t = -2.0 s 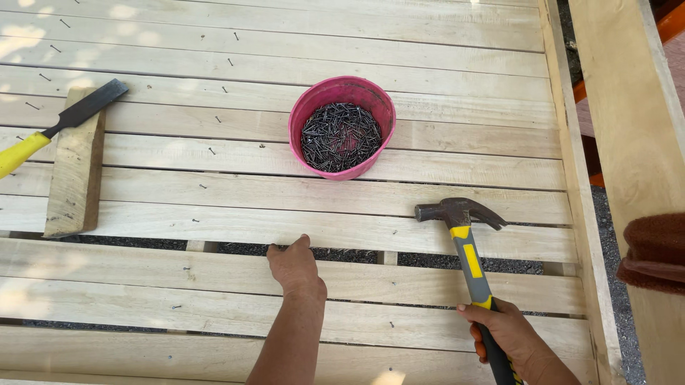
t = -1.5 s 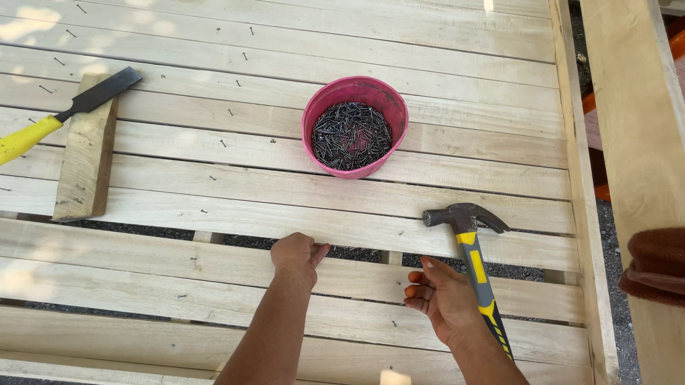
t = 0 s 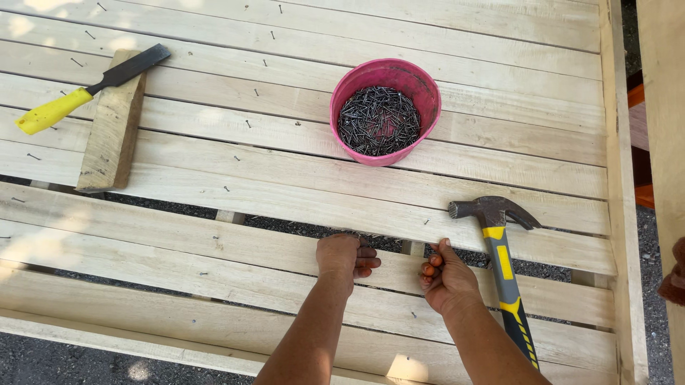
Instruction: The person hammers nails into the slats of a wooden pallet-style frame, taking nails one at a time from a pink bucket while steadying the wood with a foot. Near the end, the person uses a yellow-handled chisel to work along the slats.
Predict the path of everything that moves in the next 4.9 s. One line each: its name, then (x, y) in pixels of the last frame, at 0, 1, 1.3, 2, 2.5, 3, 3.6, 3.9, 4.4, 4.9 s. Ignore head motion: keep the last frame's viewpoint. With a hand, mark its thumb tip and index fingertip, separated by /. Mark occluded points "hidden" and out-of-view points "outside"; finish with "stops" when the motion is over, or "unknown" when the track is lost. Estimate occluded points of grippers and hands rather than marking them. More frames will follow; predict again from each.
yellow-handled chisel: (94, 89) (94, 89) (94, 89) (94, 89) (94, 89) (99, 87) (116, 96) (125, 95) (246, 142) (392, 253)
left hand: (353, 242)/(363, 241) (383, 224)/(384, 229) (364, 248)/(366, 211) (368, 238)/(365, 204) (243, 172)/(248, 164) (92, 120)/(74, 96) (99, 118)/(98, 111) (119, 115)/(111, 114) (256, 165)/(250, 168) (316, 228)/(318, 199)
right hand: (444, 237)/(436, 248) (444, 238)/(434, 249) (455, 245)/(459, 244) (495, 190)/(496, 173) (272, 138)/(275, 131) (144, 89)/(148, 88) (158, 105)/(164, 107) (188, 118)/(190, 121) (247, 111)/(242, 117) (374, 207)/(370, 227)

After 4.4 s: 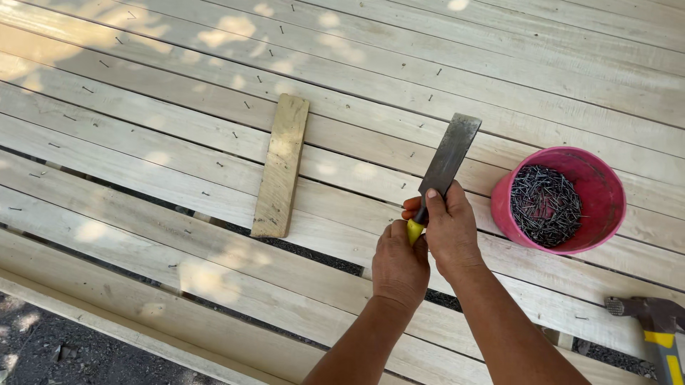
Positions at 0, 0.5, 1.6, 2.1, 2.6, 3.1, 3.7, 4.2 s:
yellow-handled chisel: (422, 216) (561, 354) outside outside outside outside outside outside
left hand: (426, 239)/(413, 238) (453, 297)/(456, 268) (462, 292)/(468, 267) (459, 287)/(463, 263) (459, 289)/(464, 262) (458, 300)/(461, 267) (457, 295)/(459, 267) (451, 286)/(454, 263)
right hand: (433, 190)/(422, 192) (544, 302)/(523, 314) outside (612, 380)/(623, 380) (609, 372)/(619, 372) (610, 376)/(598, 352) (615, 384)/(600, 359) outside/(601, 369)

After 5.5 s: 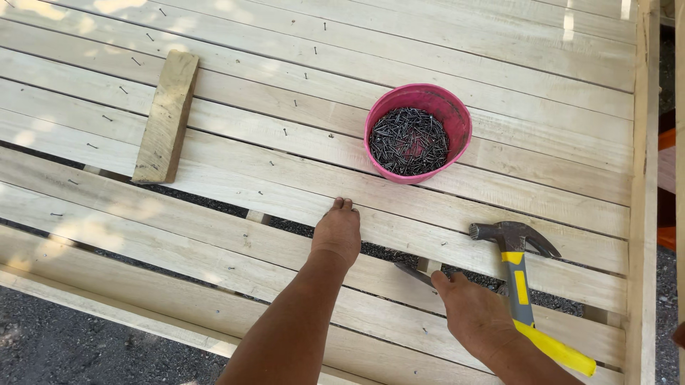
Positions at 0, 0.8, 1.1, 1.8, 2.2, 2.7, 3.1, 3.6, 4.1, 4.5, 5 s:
yellow-handled chisel: (492, 315) (498, 314) (493, 310) (488, 312) (491, 304) (501, 311) (501, 310) (491, 310) (494, 309) (493, 304) (476, 304)
right hand: (457, 302)/(440, 280) (462, 299)/(437, 267) (450, 293)/(436, 269) (445, 292)/(435, 276) (444, 287)/(437, 274) (456, 300)/(452, 283) (451, 285)/(450, 281) (442, 281)/(448, 297) (445, 285)/(444, 285) (445, 283)/(450, 292) (431, 277)/(435, 287)

